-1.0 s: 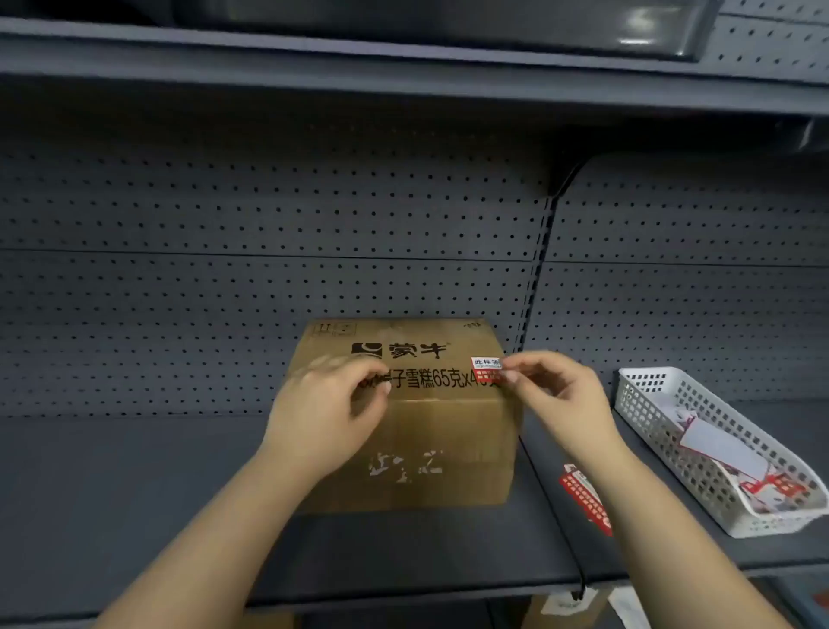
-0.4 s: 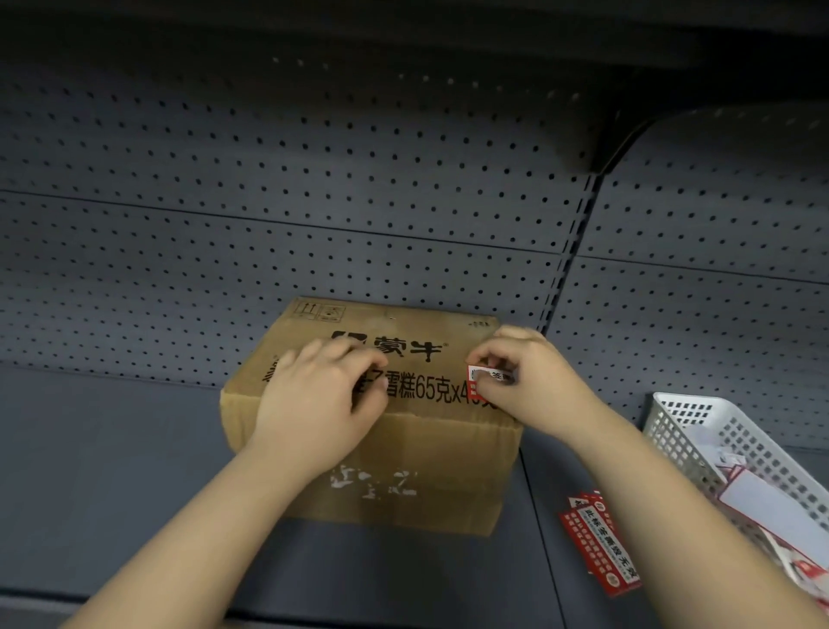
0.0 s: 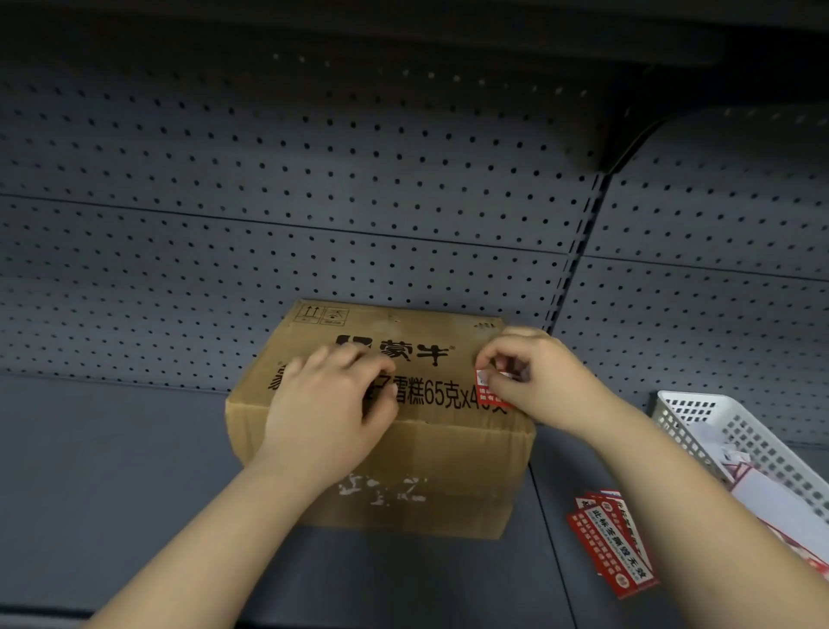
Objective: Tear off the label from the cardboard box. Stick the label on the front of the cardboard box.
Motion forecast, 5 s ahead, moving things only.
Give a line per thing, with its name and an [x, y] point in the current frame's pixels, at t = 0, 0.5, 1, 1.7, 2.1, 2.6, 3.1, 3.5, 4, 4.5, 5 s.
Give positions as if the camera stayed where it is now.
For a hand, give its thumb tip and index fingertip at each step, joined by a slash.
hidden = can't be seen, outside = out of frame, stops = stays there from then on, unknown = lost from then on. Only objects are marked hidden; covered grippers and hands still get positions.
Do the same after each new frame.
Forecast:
red and white sticker label: [494, 390] [499, 392] [501, 390] [516, 387] [552, 384] [584, 418] [434, 605] [390, 544] [387, 516] [379, 501] [380, 497]
left hand: [392, 387]/[388, 375] [392, 388]/[388, 376] [394, 386]/[390, 373] [393, 388]/[391, 377] [394, 387]/[391, 375] [396, 373]/[396, 355] [431, 541]/[412, 549] [358, 514]/[355, 523] [359, 497]/[352, 497] [352, 482]/[339, 486] [355, 482]/[338, 490]
right hand: [483, 376]/[477, 374] [480, 371]/[479, 370] [474, 372]/[475, 367] [524, 352]/[528, 360] [573, 359]/[567, 369] [599, 394]/[610, 390] [419, 566]/[429, 535] [409, 532]/[424, 536] [420, 505]/[427, 504] [405, 492]/[425, 492] [408, 487]/[429, 495]

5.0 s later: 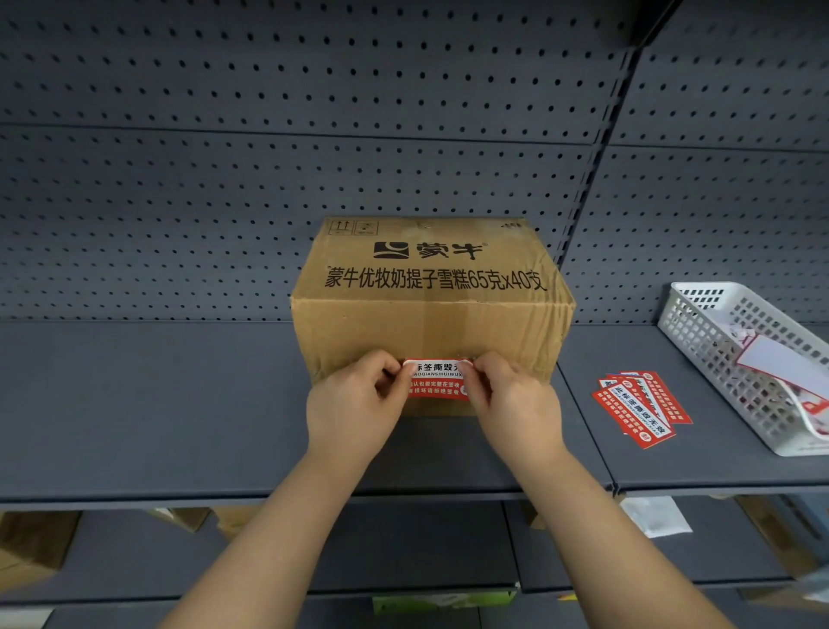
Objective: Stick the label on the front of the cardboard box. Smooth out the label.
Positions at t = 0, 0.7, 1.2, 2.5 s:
left hand: [414, 367]/[399, 377] [391, 364]/[377, 383] [422, 426]/[425, 363] [380, 458]/[376, 396]
right hand: [463, 366]/[478, 376] [478, 362]/[492, 379] [464, 422]/[460, 365] [506, 441]/[493, 388]

